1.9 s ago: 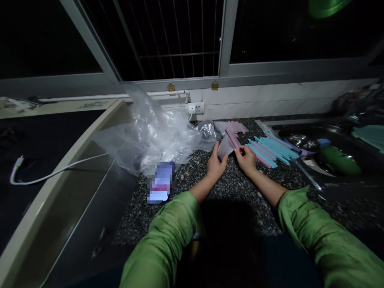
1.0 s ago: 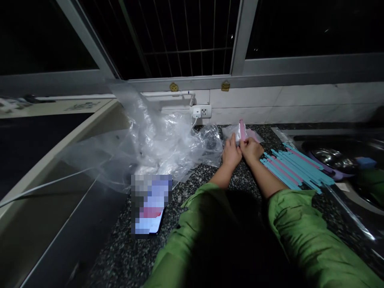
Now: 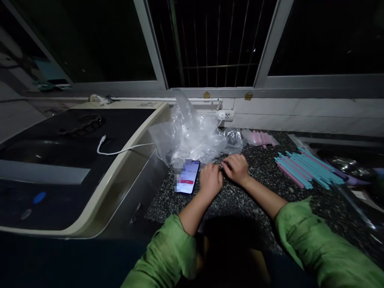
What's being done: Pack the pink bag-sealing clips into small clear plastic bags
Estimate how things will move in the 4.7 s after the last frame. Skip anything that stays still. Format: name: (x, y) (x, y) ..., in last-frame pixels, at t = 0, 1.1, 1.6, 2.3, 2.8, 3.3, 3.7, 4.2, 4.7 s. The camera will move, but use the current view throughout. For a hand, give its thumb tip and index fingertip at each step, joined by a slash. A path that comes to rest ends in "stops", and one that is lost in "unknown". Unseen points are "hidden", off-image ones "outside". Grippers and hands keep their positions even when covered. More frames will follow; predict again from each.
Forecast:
small clear plastic bag: (221, 166) (236, 175) (241, 177) (240, 175) (240, 175) (238, 174) (241, 169) stops
left hand: (220, 172)/(220, 168) (218, 170)/(220, 166) (230, 177)/(229, 178) (229, 173)/(228, 177) (228, 173)/(227, 175) (226, 170)/(224, 172) (229, 175)/(230, 173) (226, 174)/(226, 177) (227, 176)/(227, 178)
right hand: (224, 162)/(224, 160) (248, 177)/(247, 177) (255, 175)/(254, 177) (254, 175)/(253, 176) (255, 176)/(254, 178) (248, 180)/(250, 183) (249, 179)/(251, 183) (249, 178)/(251, 183) (252, 177)/(252, 178)

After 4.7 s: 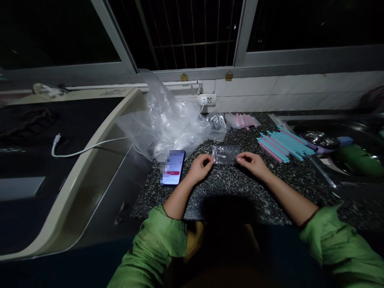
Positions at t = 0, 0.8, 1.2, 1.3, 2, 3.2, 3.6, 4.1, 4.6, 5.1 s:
small clear plastic bag: (226, 154) (221, 164) (223, 170) (222, 170) (221, 177) stops
left hand: (213, 162)/(213, 163) (209, 156)/(207, 158) (213, 160)/(211, 161) (213, 161)/(212, 160) (217, 165)/(218, 163) (220, 166)/(219, 169) (221, 167)/(220, 169) (219, 165)/(219, 167) (206, 154)/(203, 152) (220, 164)/(220, 167)
right hand: (236, 159)/(236, 160) (231, 173)/(235, 175) (230, 173)/(234, 176) (229, 174)/(233, 177) (230, 169)/(233, 172) (229, 169)/(231, 172) stops

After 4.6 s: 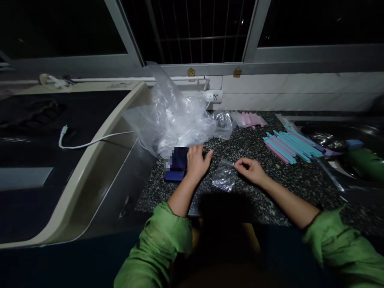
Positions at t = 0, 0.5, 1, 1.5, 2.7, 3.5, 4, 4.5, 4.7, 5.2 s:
small clear plastic bag: (225, 175) (225, 176) (225, 177) (229, 176) (229, 176) (226, 163) (215, 157) (208, 154) (208, 154) (219, 162)
pink bag-sealing clip: (277, 154) (277, 154) (277, 154) (277, 154) (277, 154) (277, 154) (273, 149) (262, 152) stops
left hand: (211, 152)/(208, 149) (225, 163)/(224, 166) (226, 163)/(226, 167) (227, 170)/(227, 172) (229, 171)/(227, 175) (221, 158)/(221, 161) (211, 153)/(211, 157) (205, 151)/(206, 154) (205, 151)/(206, 154) (218, 158)/(214, 158)
right hand: (233, 165)/(235, 169) (233, 167)/(234, 169) (232, 167)/(233, 169) (234, 165)/(235, 167) (232, 164)/(233, 165) (231, 168)/(233, 170) (273, 149)/(274, 148) (263, 152)/(267, 150) (265, 155)/(270, 154) (268, 156)/(269, 154)

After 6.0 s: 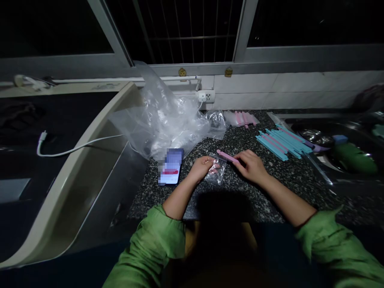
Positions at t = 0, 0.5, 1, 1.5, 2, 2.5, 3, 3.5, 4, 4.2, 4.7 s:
left hand: (214, 164)/(216, 162) (220, 162)/(221, 162) (223, 160)/(222, 163) (218, 155)/(223, 165) (217, 154)/(221, 164) (216, 153)/(219, 163) (215, 152)/(219, 161) (212, 150)/(216, 160) (209, 148)/(212, 159) (208, 148)/(211, 158) (205, 147)/(209, 157)
right hand: (233, 161)/(234, 160) (228, 166)/(228, 164) (226, 167)/(226, 164) (228, 166)/(226, 165) (228, 166)/(227, 165) (229, 165)/(226, 164) (231, 163)/(229, 161) (235, 160)/(235, 157) (240, 158)/(240, 156) (241, 157)/(242, 156) (244, 156)/(244, 154)

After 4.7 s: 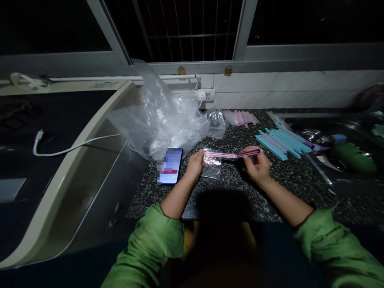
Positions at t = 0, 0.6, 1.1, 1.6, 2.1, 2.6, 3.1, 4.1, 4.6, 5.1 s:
left hand: (204, 147)/(208, 156) (202, 144)/(208, 154) (200, 144)/(205, 154) (199, 144)/(205, 154) (200, 145)/(205, 155) (205, 147)/(211, 159) (216, 158)/(212, 157) (216, 156)/(218, 159) (215, 155)/(213, 163) (214, 155)/(212, 159)
right hand: (244, 156)/(243, 153) (248, 152)/(247, 151) (246, 152)/(246, 150) (245, 152)/(245, 151) (240, 155)/(242, 151) (232, 160)/(232, 158) (233, 159)/(234, 158) (233, 159)/(233, 158) (230, 161)/(230, 160) (229, 161)/(229, 161)

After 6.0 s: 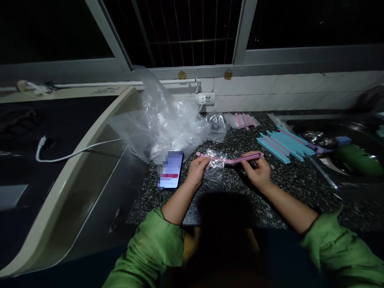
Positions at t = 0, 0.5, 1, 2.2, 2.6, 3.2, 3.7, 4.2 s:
small clear plastic bag: (215, 166) (219, 168) (219, 170) (204, 163) (205, 163) (205, 164) (209, 167) (213, 172)
pink bag-sealing clip: (230, 161) (228, 164) (220, 163) (205, 158) (206, 158) (205, 158) (209, 161) (214, 165)
left hand: (212, 157)/(209, 165) (216, 160)/(210, 169) (219, 163)/(218, 171) (204, 159)/(205, 164) (205, 160)/(206, 164) (205, 159)/(206, 162) (205, 158)/(204, 163) (211, 162)/(210, 167)
right hand: (242, 160)/(241, 158) (237, 163)/(238, 162) (231, 167)/(230, 164) (211, 161)/(209, 158) (211, 161)/(208, 160) (211, 162)/(209, 160) (215, 162)/(216, 155) (219, 171)/(221, 170)

